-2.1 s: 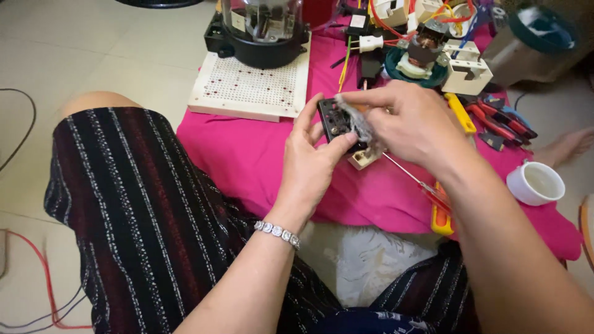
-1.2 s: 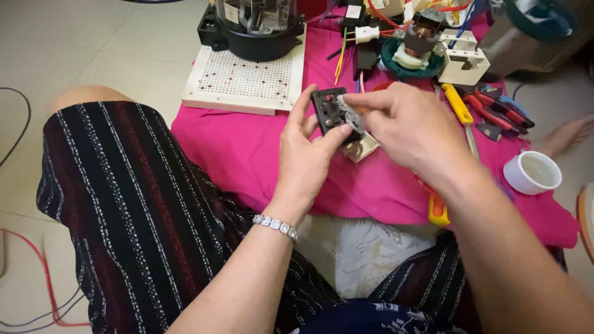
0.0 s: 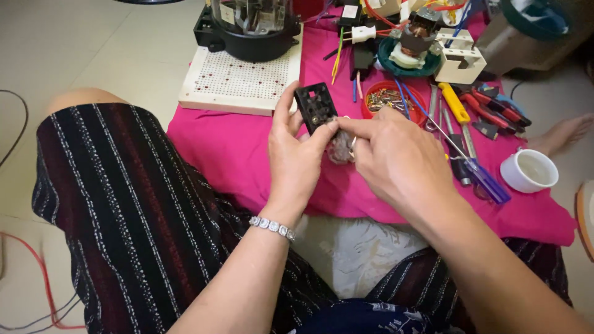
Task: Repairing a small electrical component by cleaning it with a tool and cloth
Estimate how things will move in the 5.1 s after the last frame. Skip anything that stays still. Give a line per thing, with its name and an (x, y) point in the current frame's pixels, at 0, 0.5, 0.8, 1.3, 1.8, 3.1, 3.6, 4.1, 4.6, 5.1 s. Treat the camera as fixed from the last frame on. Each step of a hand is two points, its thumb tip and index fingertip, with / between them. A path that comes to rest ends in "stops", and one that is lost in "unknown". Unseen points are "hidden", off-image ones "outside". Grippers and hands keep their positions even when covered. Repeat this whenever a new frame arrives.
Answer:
black plastic switch base: (316, 109) (317, 107) (324, 111) (301, 107) (317, 120) (318, 122) (315, 124) (315, 124) (316, 126) (310, 125)
grey cleaning rag: (340, 147) (348, 136) (348, 117) (351, 152) (353, 144) (348, 152) (346, 148) stops
small orange screwdriver: hidden (373, 127) (353, 111) (353, 135) (359, 126) (356, 129) (356, 135) (356, 131) (352, 133) (363, 148)
left hand: (331, 130)/(296, 82) (322, 124)/(285, 92) (331, 135)/(299, 96) (311, 132)/(268, 92) (308, 108)/(288, 107) (335, 132)/(313, 109) (332, 126)/(306, 115) (330, 136)/(309, 112) (329, 138)/(314, 112) (328, 133)/(304, 116)
right hand: (364, 140)/(343, 126) (386, 134)/(358, 116) (371, 120)/(349, 103) (361, 141)/(346, 129) (365, 131)/(353, 110) (364, 137)/(338, 120) (357, 135)/(340, 111) (365, 133)/(341, 118) (360, 140)/(334, 130) (345, 134)/(335, 115)

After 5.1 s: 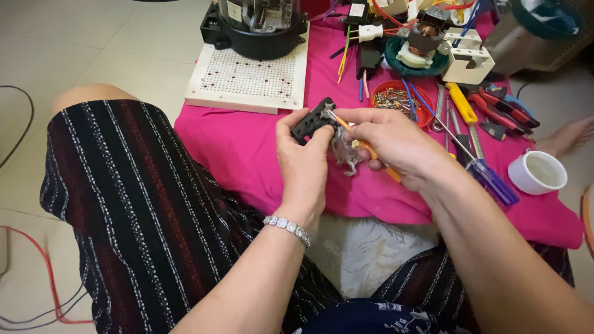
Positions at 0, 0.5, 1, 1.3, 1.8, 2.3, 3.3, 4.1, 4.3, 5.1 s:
black plastic switch base: (313, 122) (315, 119) (316, 120) (317, 120) (310, 119) (316, 120) (317, 119) (322, 125) (326, 128) (336, 131)
grey cleaning rag: (346, 148) (348, 149) (349, 150) (347, 149) (343, 149) (347, 149) (348, 149) (349, 148) (352, 151) (365, 143)
small orange screwdriver: (366, 146) (369, 142) (368, 140) (354, 125) (342, 125) (350, 124) (348, 123) (373, 120) (377, 116) (402, 98)
left hand: (331, 130)/(307, 113) (335, 129)/(310, 107) (333, 128)/(310, 109) (335, 131)/(313, 108) (328, 127)/(304, 108) (334, 129)/(310, 109) (334, 129)/(311, 109) (336, 128)/(314, 114) (339, 133)/(318, 116) (337, 129)/(323, 117)
right hand: (348, 131)/(338, 112) (353, 130)/(342, 110) (357, 128)/(341, 110) (361, 132)/(340, 113) (345, 131)/(333, 115) (360, 131)/(342, 115) (357, 133)/(342, 114) (385, 131)/(365, 109) (359, 128)/(357, 116) (379, 110)/(378, 115)

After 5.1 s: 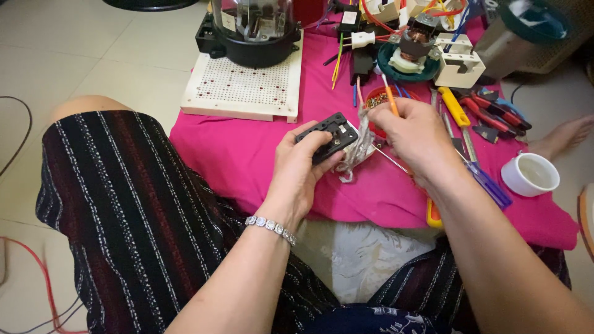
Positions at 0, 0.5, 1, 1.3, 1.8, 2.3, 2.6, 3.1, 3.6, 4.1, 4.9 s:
black plastic switch base: (329, 137) (325, 129) (319, 123) (324, 126) (320, 128) (323, 128) (323, 130) (308, 143) (318, 147) (319, 145) (329, 155)
grey cleaning rag: (358, 148) (347, 158) (350, 148) (349, 149) (346, 153) (349, 151) (349, 152) (361, 171) (363, 171) (363, 164) (348, 144)
small orange screwdriver: (393, 104) (369, 117) (391, 113) (391, 125) (384, 126) (388, 123) (388, 122) (390, 129) (385, 164) (403, 136) (399, 148)
left hand: (330, 135)/(316, 124) (339, 145)/(324, 117) (318, 123)/(302, 113) (313, 120)/(305, 118) (319, 126)/(305, 116) (318, 127)/(307, 118) (316, 124)/(308, 119) (302, 131)/(284, 128) (316, 141)/(319, 133) (350, 140)/(345, 138) (338, 134)/(338, 137)
right hand: (371, 116)/(370, 121) (350, 129)/(353, 132) (362, 120)/(363, 121) (362, 115)/(364, 115) (355, 124)/(358, 119) (360, 121)/(362, 111) (365, 123)/(365, 111) (384, 145)/(382, 134) (379, 193)/(379, 179) (383, 152)/(379, 148) (366, 152)/(368, 138)

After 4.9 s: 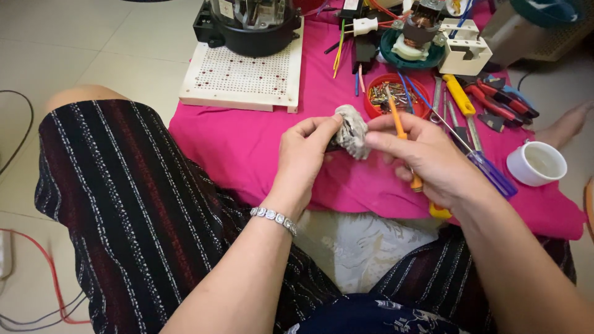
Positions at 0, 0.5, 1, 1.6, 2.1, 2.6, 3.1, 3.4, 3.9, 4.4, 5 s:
black plastic switch base: (331, 144) (309, 135) (317, 131) (338, 135) (348, 151) (335, 138) (320, 126) (324, 133) (323, 117) (326, 116) (332, 118)
grey cleaning rag: (351, 133) (367, 130) (363, 142) (358, 142) (370, 157) (354, 148) (352, 144) (355, 136) (358, 127) (359, 126) (358, 132)
small orange screwdriver: (403, 136) (416, 125) (403, 121) (392, 122) (384, 113) (396, 160) (393, 163) (382, 156) (375, 124) (374, 116) (363, 119)
left hand: (340, 122)/(340, 125) (334, 128)/(330, 131) (350, 128)/(347, 123) (347, 126)/(347, 128) (358, 139)/(358, 138) (342, 128)/(342, 128) (343, 127)/(342, 124) (350, 130)/(347, 123) (325, 123)/(312, 78) (342, 126)/(311, 101) (349, 131)/(329, 101)
right hand: (369, 140)/(372, 127) (390, 114)/(387, 115) (375, 121)/(374, 121) (367, 133)/(371, 132) (373, 123)/(371, 122) (378, 142)/(369, 122) (375, 146)/(363, 120) (368, 135)/(358, 109) (378, 132)/(370, 109) (382, 131)/(369, 108) (374, 132)/(358, 115)

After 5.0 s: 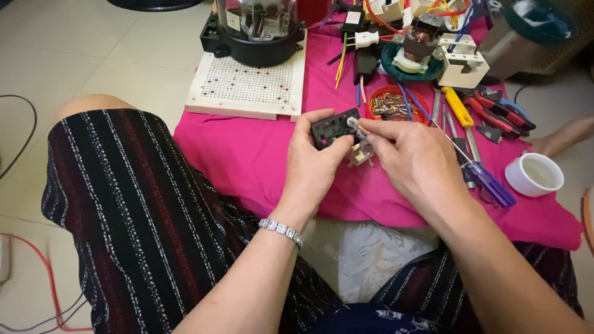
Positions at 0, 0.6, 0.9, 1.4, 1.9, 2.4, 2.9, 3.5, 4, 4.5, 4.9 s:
black plastic switch base: (334, 129) (327, 127) (328, 133) (319, 132) (318, 131) (318, 131) (316, 128) (308, 131) stops
grey cleaning rag: (360, 143) (356, 138) (358, 149) (349, 147) (347, 146) (346, 146) (344, 139) (339, 145) (343, 123) (344, 126) (343, 128)
small orange screwdriver: (365, 131) (363, 133) (361, 136) (359, 142) (357, 140) (356, 141) hidden hidden hidden hidden hidden
left hand: (351, 142)/(331, 112) (339, 135)/(319, 113) (340, 134)/(325, 121) (327, 133)/(317, 120) (327, 133)/(316, 119) (328, 134)/(315, 120) (329, 129)/(312, 118) (324, 133)/(304, 120) (322, 127)/(300, 119) stops
right hand: (375, 144)/(360, 127) (374, 141)/(358, 127) (373, 144)/(353, 131) (376, 152)/(351, 129) (371, 153)/(352, 136) (367, 153)/(352, 135) (357, 145)/(344, 128) (356, 155)/(330, 134) (347, 147)/(323, 127) (347, 143)/(325, 127) (347, 150)/(322, 124)

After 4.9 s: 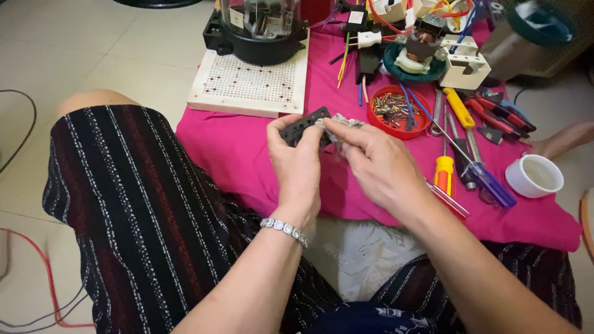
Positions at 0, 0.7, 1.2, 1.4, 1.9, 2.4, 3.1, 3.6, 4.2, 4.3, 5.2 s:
black plastic switch base: (304, 128) (306, 130) (305, 128) (306, 128) (310, 128) (312, 132) (309, 131) (310, 127) (317, 128) (318, 130) (322, 136)
grey cleaning rag: (343, 127) (342, 127) (344, 126) (345, 125) (346, 128) (343, 139) (340, 142) (340, 140) (348, 148) (349, 151) (354, 153)
left hand: (321, 127)/(300, 117) (323, 128)/(303, 120) (324, 130)/(304, 121) (324, 128)/(305, 117) (324, 129)/(304, 119) (321, 131)/(301, 121) (319, 131)/(301, 122) (324, 130)/(303, 118) (332, 139)/(313, 117) (332, 139)/(315, 119) (343, 146)/(334, 126)
right hand: (347, 148)/(322, 122) (347, 145)/(321, 126) (343, 148)/(321, 126) (345, 147)/(321, 125) (347, 147)/(325, 124) (357, 153)/(334, 135) (354, 151)/(332, 131) (353, 145)/(331, 128) (354, 144)/(334, 130) (354, 147)/(334, 133) (359, 146)/(334, 137)

